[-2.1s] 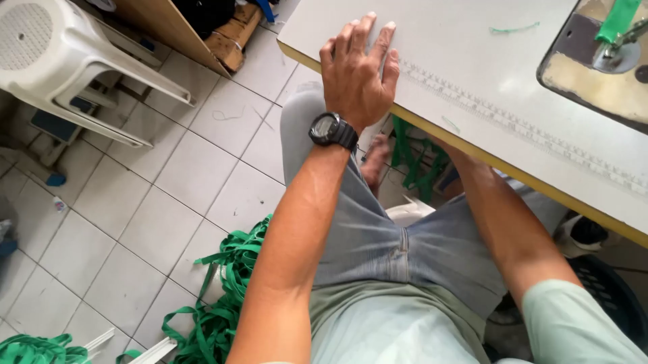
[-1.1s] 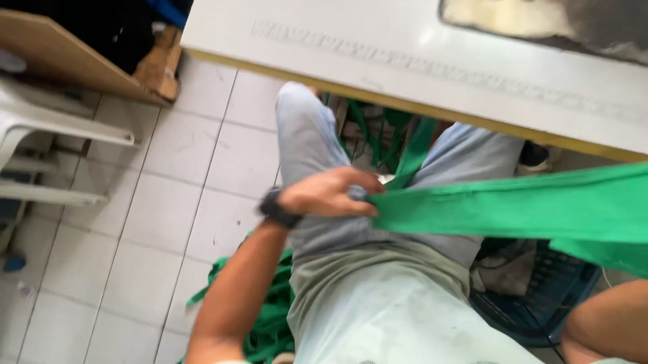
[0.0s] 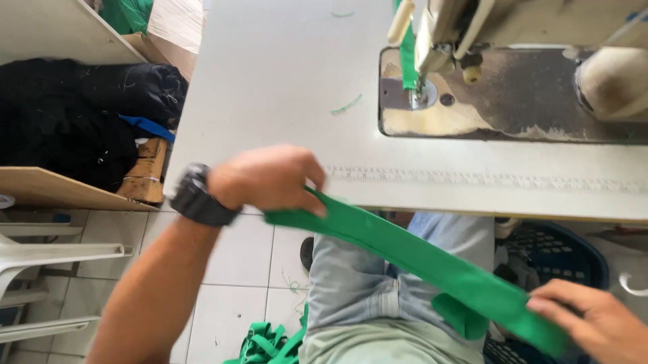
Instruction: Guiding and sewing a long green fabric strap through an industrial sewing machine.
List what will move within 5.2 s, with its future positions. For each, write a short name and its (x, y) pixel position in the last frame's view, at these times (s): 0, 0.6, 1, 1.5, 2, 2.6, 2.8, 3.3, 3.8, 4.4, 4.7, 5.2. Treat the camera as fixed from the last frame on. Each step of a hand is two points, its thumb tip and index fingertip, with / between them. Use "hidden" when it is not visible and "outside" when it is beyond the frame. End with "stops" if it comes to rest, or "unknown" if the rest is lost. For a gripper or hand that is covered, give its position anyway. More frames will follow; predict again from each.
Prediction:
long green fabric strap: (435, 267) (423, 187) (444, 178) (451, 163) (450, 159) (442, 153) (444, 153) (444, 158) (412, 198) (408, 190) (409, 188) (418, 186)
left hand: (331, 226)/(321, 214) (359, 118)/(375, 95) (367, 152)/(381, 127) (374, 132)/(371, 124) (378, 127)/(359, 130) (376, 122)/(367, 95) (372, 117)/(374, 104) (374, 111)/(374, 104) (416, 107)/(420, 95) (419, 115)/(414, 110) (422, 121)/(414, 108) (418, 122)/(419, 114)
right hand: (534, 297)/(528, 299) (468, 225)/(460, 194) (478, 239)/(482, 201) (505, 196)/(507, 197) (510, 186)/(527, 201) (493, 181)/(497, 168) (495, 178)/(498, 170) (486, 182)/(489, 171) (417, 248)/(417, 249) (404, 241)/(409, 238) (404, 240)/(411, 238) (412, 240)/(418, 239)

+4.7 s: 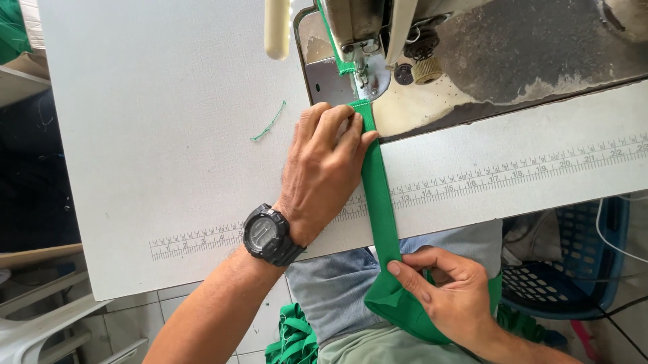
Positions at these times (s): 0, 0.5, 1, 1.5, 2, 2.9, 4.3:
long green fabric strap: (383, 217) (392, 216) (395, 215) (394, 215) (392, 216) (409, 227) (395, 230)
left hand: (375, 132)/(359, 117) (370, 136)/(368, 123) (376, 112)/(375, 95) (367, 97)/(361, 106) (352, 104)/(355, 115) (371, 121)/(362, 121) (379, 138)/(366, 110)
right hand: (394, 270)/(401, 265) (401, 275)/(409, 272) (403, 271)/(411, 270) (404, 269)/(412, 267) (405, 265)/(410, 261) (435, 254)/(430, 270) (383, 210)/(385, 181)

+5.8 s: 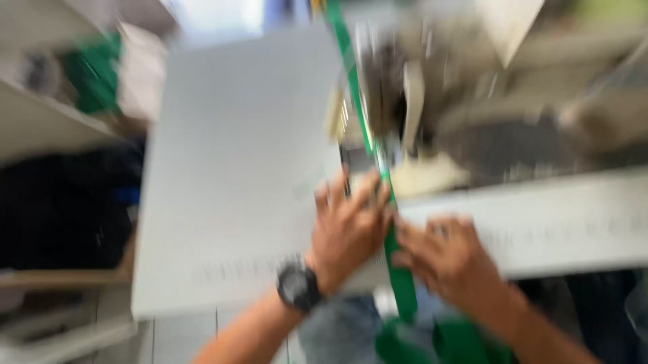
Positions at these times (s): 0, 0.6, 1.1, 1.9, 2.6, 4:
long green fabric strap: (401, 278) (402, 288) (398, 283) (399, 287) (400, 287) (400, 295)
left hand: (392, 220)/(388, 198) (392, 208)/(385, 186) (391, 200)/(384, 179) stops
right hand: (398, 274)/(398, 247) (394, 270)/(398, 240) (389, 263)/(394, 232) stops

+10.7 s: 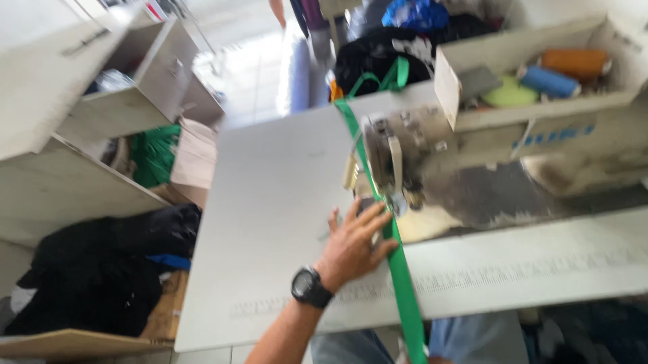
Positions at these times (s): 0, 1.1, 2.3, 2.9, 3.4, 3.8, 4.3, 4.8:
long green fabric strap: (407, 298) (408, 327) (416, 322) (411, 311) (408, 310) (408, 309) (414, 318) (411, 317)
left hand: (393, 242)/(389, 211) (393, 241)/(389, 218) (397, 241)/(391, 218) (396, 239)/(386, 210) (398, 240)/(385, 207) (398, 239)/(385, 205) stops
right hand: (412, 339)/(403, 339) (416, 325)/(418, 321) (431, 320)/(414, 301) (426, 317)/(414, 315) (425, 316)/(416, 319) (425, 313)/(416, 317) (424, 304)/(417, 299) (419, 303)/(419, 307)

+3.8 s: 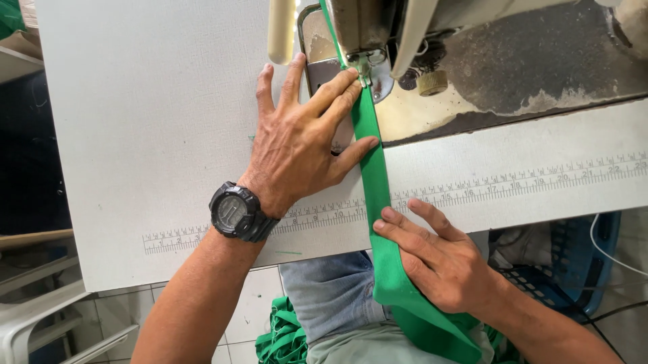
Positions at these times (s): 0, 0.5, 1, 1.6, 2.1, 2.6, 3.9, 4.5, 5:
long green fabric strap: (385, 248) (391, 256) (386, 254) (381, 227) (376, 225) (369, 227) (372, 203) (386, 206) hidden
left hand: (376, 141)/(359, 82) (375, 132)/(357, 71) (372, 131)/(360, 73) (370, 97)/(349, 49) (333, 66)/(338, 34) (354, 102)/(343, 92) (349, 17)/(348, 20) outside (321, 215)/(315, 189)
right hand: (408, 258)/(393, 251) (408, 247)/(398, 234) (402, 247)/(399, 242) (396, 213)/(394, 210) (388, 226)/(388, 215) (377, 232)/(379, 226) (381, 191)/(386, 197) (422, 170)/(397, 174) unknown

